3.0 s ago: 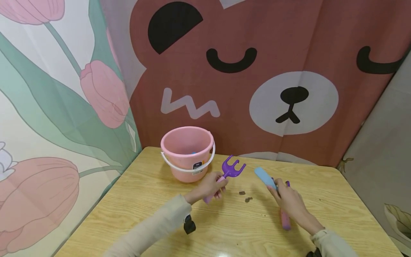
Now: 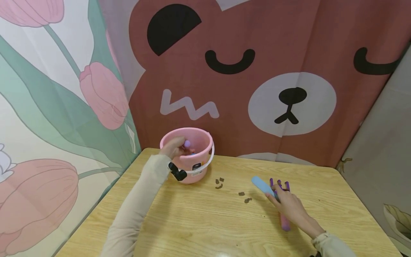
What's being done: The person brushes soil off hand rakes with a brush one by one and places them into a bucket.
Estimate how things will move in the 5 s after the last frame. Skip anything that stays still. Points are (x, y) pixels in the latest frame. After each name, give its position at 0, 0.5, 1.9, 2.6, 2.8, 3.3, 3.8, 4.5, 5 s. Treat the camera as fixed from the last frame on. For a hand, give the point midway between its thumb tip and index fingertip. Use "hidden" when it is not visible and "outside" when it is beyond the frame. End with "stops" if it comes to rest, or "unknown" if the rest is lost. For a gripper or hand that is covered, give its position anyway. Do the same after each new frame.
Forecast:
light blue brush: (265, 188) (264, 188) (266, 188) (271, 189) (274, 189) (281, 188) (288, 190) (300, 192) (301, 193)
left hand: (191, 144) (190, 144) (190, 140) (196, 137) (198, 138) (204, 139) (210, 142) (227, 154) (239, 173)
right hand: (269, 192) (269, 193) (271, 193) (275, 192) (279, 191) (286, 191) (291, 190) (304, 195) (305, 196)

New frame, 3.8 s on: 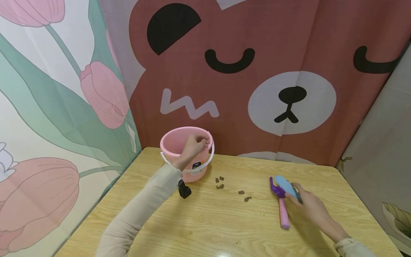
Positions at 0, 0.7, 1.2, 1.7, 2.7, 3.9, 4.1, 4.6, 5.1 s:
light blue brush: (288, 188) (299, 191) stops
left hand: (210, 141) (227, 153) (239, 171) (250, 187) (273, 206) (283, 211) unknown
right hand: (291, 189) (303, 193) stops

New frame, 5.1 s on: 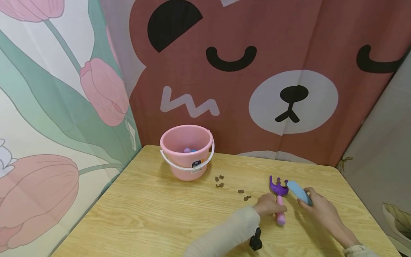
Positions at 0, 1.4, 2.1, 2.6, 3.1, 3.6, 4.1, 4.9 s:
purple hand rake with pink handle: (279, 198) (269, 192) (258, 187) (254, 184) (244, 182) (235, 182) (232, 182) (230, 185)
light blue brush: (300, 193) (298, 193) (291, 192) (287, 191) (281, 190) (272, 190) (266, 188) (256, 180)
left hand: (283, 209) (274, 203) (261, 193) (257, 189) (248, 190) (239, 190) (237, 188) (234, 192)
right hand: (303, 196) (301, 196) (293, 194) (289, 194) (283, 193) (275, 193) (268, 191) (261, 182)

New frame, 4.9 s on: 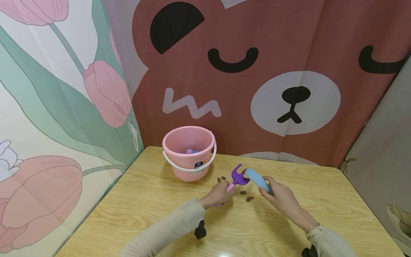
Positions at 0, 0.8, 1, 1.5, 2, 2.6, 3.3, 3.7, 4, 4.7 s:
light blue brush: (258, 181) (261, 184) (267, 180) (258, 184) (263, 181) (266, 179) (259, 182) (271, 182) stops
right hand: (263, 183) (266, 186) (271, 183) (263, 187) (266, 184) (269, 182) (265, 185) (276, 185) stops

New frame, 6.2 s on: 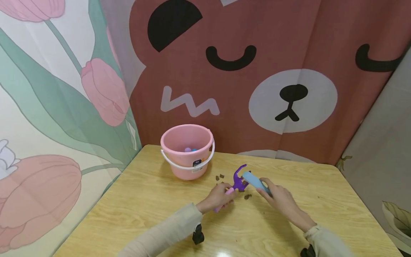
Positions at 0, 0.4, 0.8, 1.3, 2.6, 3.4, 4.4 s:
light blue brush: (256, 183) (252, 185) (255, 181) (249, 184) (260, 177) (265, 175) (254, 185)
right hand: (260, 186) (255, 187) (259, 183) (255, 186) (264, 181) (266, 179) (259, 186)

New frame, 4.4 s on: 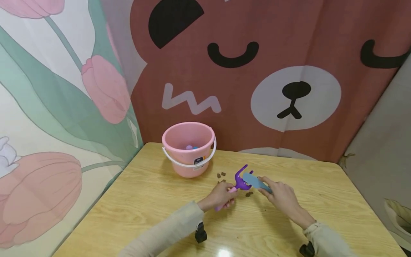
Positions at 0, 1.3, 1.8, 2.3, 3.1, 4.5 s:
purple hand rake with pink handle: (234, 188) (232, 187) (231, 185) (226, 176) (217, 160) (193, 140)
light blue brush: (256, 183) (263, 184) (263, 180) (264, 182) (265, 186) (265, 188)
left hand: (240, 196) (238, 194) (237, 190) (231, 180) (224, 163) (194, 143)
right hand: (261, 185) (267, 186) (268, 184) (269, 186) (270, 189) (270, 190)

